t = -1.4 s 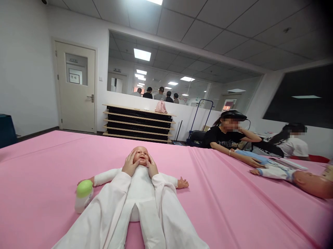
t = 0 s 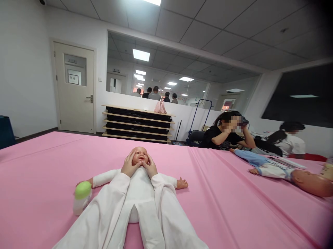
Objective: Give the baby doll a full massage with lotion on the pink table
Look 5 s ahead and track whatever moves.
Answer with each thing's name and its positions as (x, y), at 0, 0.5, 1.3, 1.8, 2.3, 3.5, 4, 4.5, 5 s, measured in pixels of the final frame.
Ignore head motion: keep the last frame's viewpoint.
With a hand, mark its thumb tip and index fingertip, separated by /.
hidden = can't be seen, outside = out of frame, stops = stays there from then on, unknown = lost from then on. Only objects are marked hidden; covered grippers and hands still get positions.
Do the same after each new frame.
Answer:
left hand: (140, 162)/(136, 151) (138, 160)/(136, 151) (140, 162)/(136, 151) (139, 161)/(135, 151) (137, 160)/(135, 151) (112, 209)/(122, 192) (95, 204)/(100, 193) (93, 188)/(77, 177) unknown
right hand: (143, 160)/(146, 152) (144, 159)/(146, 153) (142, 160)/(145, 153) (143, 160)/(145, 153) (143, 159)/(145, 153) (156, 189)/(151, 181) (156, 191)/(151, 182) (160, 192)/(152, 185) (157, 187)/(152, 181)

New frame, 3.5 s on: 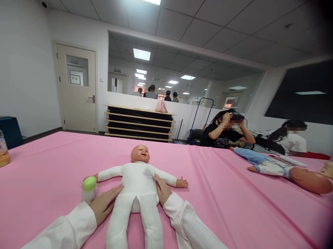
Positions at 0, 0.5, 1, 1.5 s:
left hand: (116, 201)/(124, 186) (100, 196)/(105, 186) (98, 182)/(83, 172) unknown

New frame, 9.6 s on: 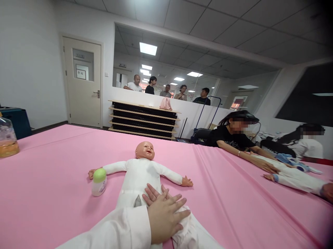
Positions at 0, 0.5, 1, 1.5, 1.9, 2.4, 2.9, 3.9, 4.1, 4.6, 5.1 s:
left hand: (185, 227)/(190, 209) (183, 221)/(188, 207) (164, 202)/(174, 199) (151, 195)/(155, 198) (151, 196)/(160, 199) (147, 189)/(154, 192) (150, 193)/(157, 197) (155, 201)/(162, 201) (149, 192)/(152, 195) (150, 191)/(158, 194) (151, 198)/(162, 200)

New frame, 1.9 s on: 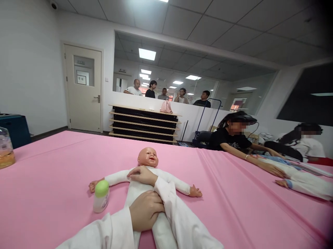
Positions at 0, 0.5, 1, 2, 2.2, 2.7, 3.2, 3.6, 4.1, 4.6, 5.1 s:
left hand: (159, 211)/(169, 215) (154, 203)/(162, 207) (157, 207)/(166, 212) (164, 217)/(171, 217) (157, 206)/(160, 209) (158, 206)/(166, 208) (159, 214)/(171, 217) (159, 211)/(166, 214) (160, 207)/(167, 209) (161, 214)/(170, 215) (161, 204)/(159, 208)
right hand: (130, 176)/(127, 178) (134, 171)/(134, 180) (135, 177)/(132, 180) (137, 175)/(134, 180) (140, 171)/(141, 181) (137, 176)/(137, 179) (137, 178)/(135, 181) (138, 176)/(138, 184) (143, 179)/(134, 179) (144, 179)/(137, 183) (145, 177)/(138, 181)

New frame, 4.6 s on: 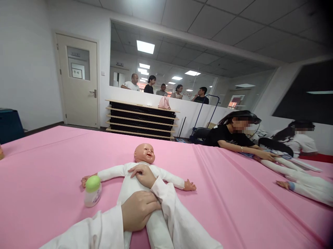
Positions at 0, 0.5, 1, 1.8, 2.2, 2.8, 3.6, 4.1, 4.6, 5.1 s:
left hand: (152, 209)/(162, 209) (153, 199)/(152, 203) (151, 193)/(152, 198) (149, 192)/(149, 200) (155, 213)/(162, 214) (153, 197)/(157, 200) (152, 197)/(156, 202) (143, 178)/(143, 167) (133, 173)/(132, 165) (129, 173)/(129, 164)
right hand: (138, 174)/(130, 178) (139, 172)/(132, 176) (140, 172)/(132, 174) (141, 169)/(134, 171) (137, 176)/(126, 178) (133, 175)/(128, 179) (135, 168)/(130, 173) (145, 179)/(141, 171) (150, 182)/(147, 172) (154, 182)/(154, 170)

